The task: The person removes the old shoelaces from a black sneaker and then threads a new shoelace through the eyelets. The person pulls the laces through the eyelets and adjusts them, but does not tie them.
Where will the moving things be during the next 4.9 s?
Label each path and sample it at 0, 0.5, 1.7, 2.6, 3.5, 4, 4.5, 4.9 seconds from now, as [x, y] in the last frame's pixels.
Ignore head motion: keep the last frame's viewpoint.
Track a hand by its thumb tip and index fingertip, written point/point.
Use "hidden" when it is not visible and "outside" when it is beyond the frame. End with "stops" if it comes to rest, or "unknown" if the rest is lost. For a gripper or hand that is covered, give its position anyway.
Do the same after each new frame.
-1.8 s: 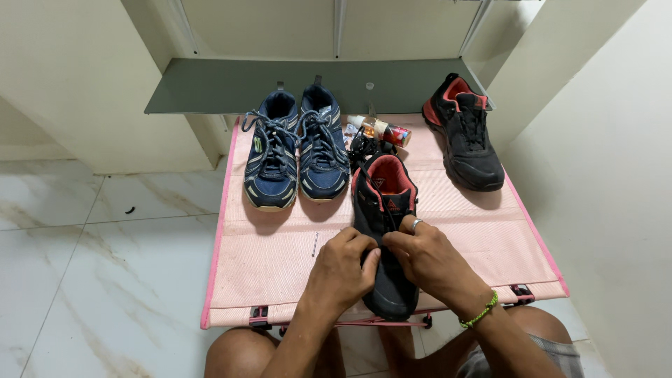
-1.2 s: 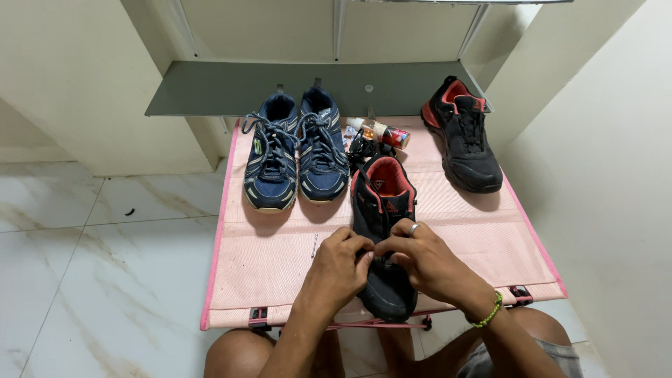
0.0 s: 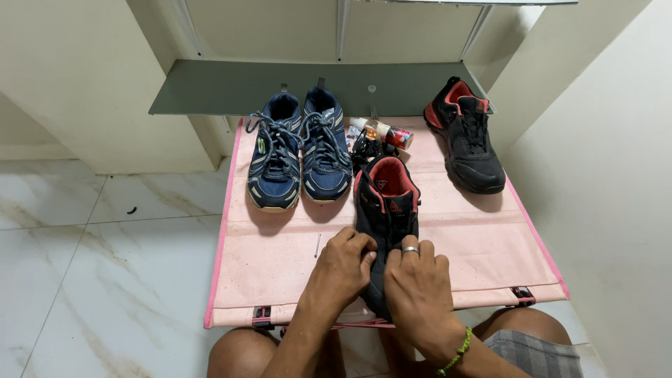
black shoelace: [386, 231] [400, 262] [417, 254] [412, 242] [411, 262] stops
left hand: [372, 253]/[374, 249] [364, 255]/[372, 253] [397, 265]/[387, 259] [398, 271]/[398, 257] [399, 253]/[399, 251] [398, 257]/[403, 254] [399, 255]/[403, 253] [408, 250]/[401, 252]
right hand: [401, 268]/[396, 266] [432, 264]/[434, 269] [434, 252]/[441, 255] [423, 242]/[428, 238] [423, 269]/[420, 276] [415, 266]/[421, 275] [411, 267]/[419, 277] [409, 269]/[413, 277]

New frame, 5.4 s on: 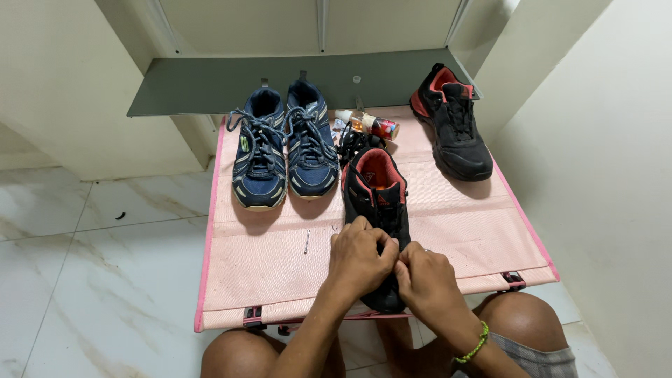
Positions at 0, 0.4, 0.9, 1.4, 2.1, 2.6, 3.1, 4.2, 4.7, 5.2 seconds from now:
black shoelace: [399, 252] [401, 250] [401, 251] [401, 252] [401, 253] [402, 253] [401, 250] [400, 246] [401, 241] [409, 229]
right hand: [400, 265]/[406, 266] [404, 263]/[408, 266] [405, 259]/[411, 270] [404, 257]/[411, 263] [405, 257]/[411, 259] [405, 258]/[408, 261] [406, 254]/[411, 259] [404, 248]/[408, 261] [404, 242]/[407, 246] [420, 218]/[414, 221]

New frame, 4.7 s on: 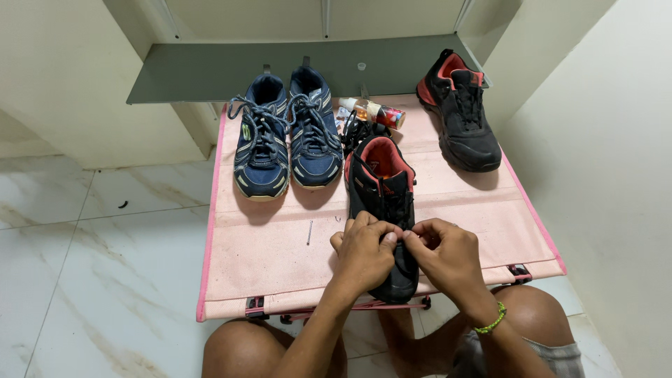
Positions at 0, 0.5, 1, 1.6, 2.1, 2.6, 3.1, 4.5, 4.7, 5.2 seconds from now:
black shoelace: [404, 233] [413, 221] [407, 218] [413, 219] [414, 218] [414, 222] [414, 222] [416, 222] [412, 217] [416, 216]
left hand: [391, 235]/[401, 237] [392, 235]/[399, 232] [381, 214]/[372, 222] [375, 220]/[372, 217] [367, 211]/[371, 216] [386, 225]/[372, 228] [381, 219]/[368, 212] [382, 222]/[361, 215] [383, 222]/[365, 214] [368, 222]/[364, 213]
right hand: [408, 234]/[410, 237] [424, 210]/[418, 213] [407, 226]/[411, 223] [412, 222]/[413, 227] [415, 219]/[414, 229] [422, 218]/[416, 228] [425, 216]/[419, 223] [423, 217]/[415, 227] [405, 226]/[413, 234] [423, 218]/[417, 227]

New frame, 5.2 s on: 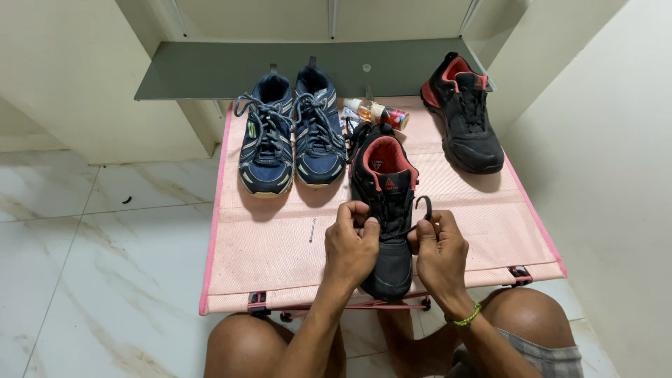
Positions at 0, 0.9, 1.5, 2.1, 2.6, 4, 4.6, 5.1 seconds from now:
black shoelace: [418, 215] [413, 218] [415, 217] [418, 221] [414, 219] [414, 221] [410, 230] [410, 229]
left hand: [370, 220]/[366, 212] [370, 217]/[356, 205] [377, 219]/[368, 214] [374, 218]/[369, 213] [366, 210]/[368, 210] [368, 206]/[370, 214] [357, 207]/[373, 223] [369, 208]/[375, 214]
right hand: [425, 218]/[419, 226] [407, 225]/[409, 228] [417, 217]/[410, 228] [400, 229]/[405, 227] [416, 218]/[407, 229] [401, 232]/[405, 232] [417, 221]/[411, 230] [422, 218]/[414, 227]

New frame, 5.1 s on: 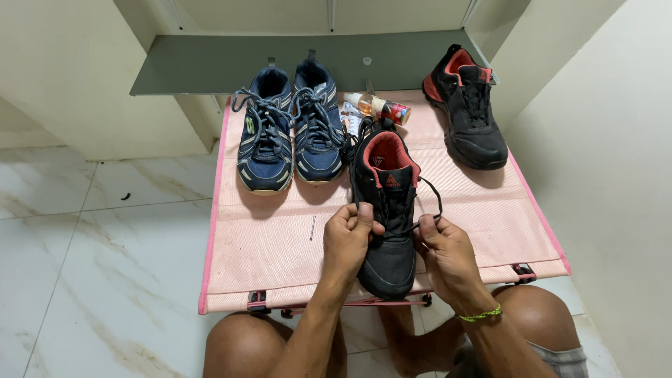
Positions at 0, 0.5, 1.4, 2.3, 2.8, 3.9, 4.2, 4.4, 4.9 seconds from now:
black shoelace: [412, 226] [416, 221] [419, 221] [348, 193] [351, 192] [353, 190] [338, 182] [352, 190] [347, 186]
left hand: [370, 204]/[376, 210] [361, 203]/[378, 216] [359, 205]/[372, 212] [354, 202]/[372, 213] [358, 205]/[373, 202] [364, 192]/[374, 187] [339, 188]/[350, 183] [359, 194]/[369, 188] [352, 194]/[364, 186]
right hand: [424, 214]/[416, 223] [422, 213]/[417, 222] [408, 227]/[410, 227] [406, 216]/[420, 225] [366, 227]/[377, 220] [355, 230]/[360, 221] [350, 247]/[352, 232] [353, 227]/[366, 210] [357, 234]/[363, 236]

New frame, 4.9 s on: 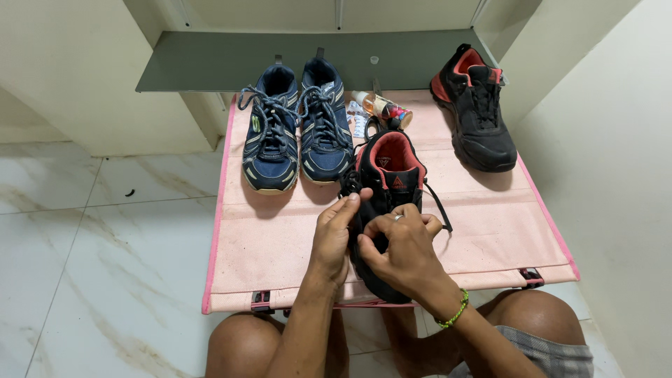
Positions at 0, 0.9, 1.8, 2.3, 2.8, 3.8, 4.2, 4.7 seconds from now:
black shoelace: [352, 187] [347, 184] [329, 216] [344, 224] [330, 207] [355, 213] [348, 203] [331, 201]
left hand: [357, 195]/[369, 187] [353, 195]/[365, 190] [308, 186]/[318, 186] [339, 180]/[340, 189] [307, 186]/[293, 187] [360, 201]/[355, 185] [342, 212]/[349, 195] [312, 208]/[311, 197]
right hand: [361, 236]/[367, 238] [357, 239]/[360, 239] [361, 248]/[365, 256] [356, 238]/[357, 227] [380, 211]/[378, 212] [369, 226]/[366, 219] [381, 231]/[369, 224] [389, 226]/[372, 220]

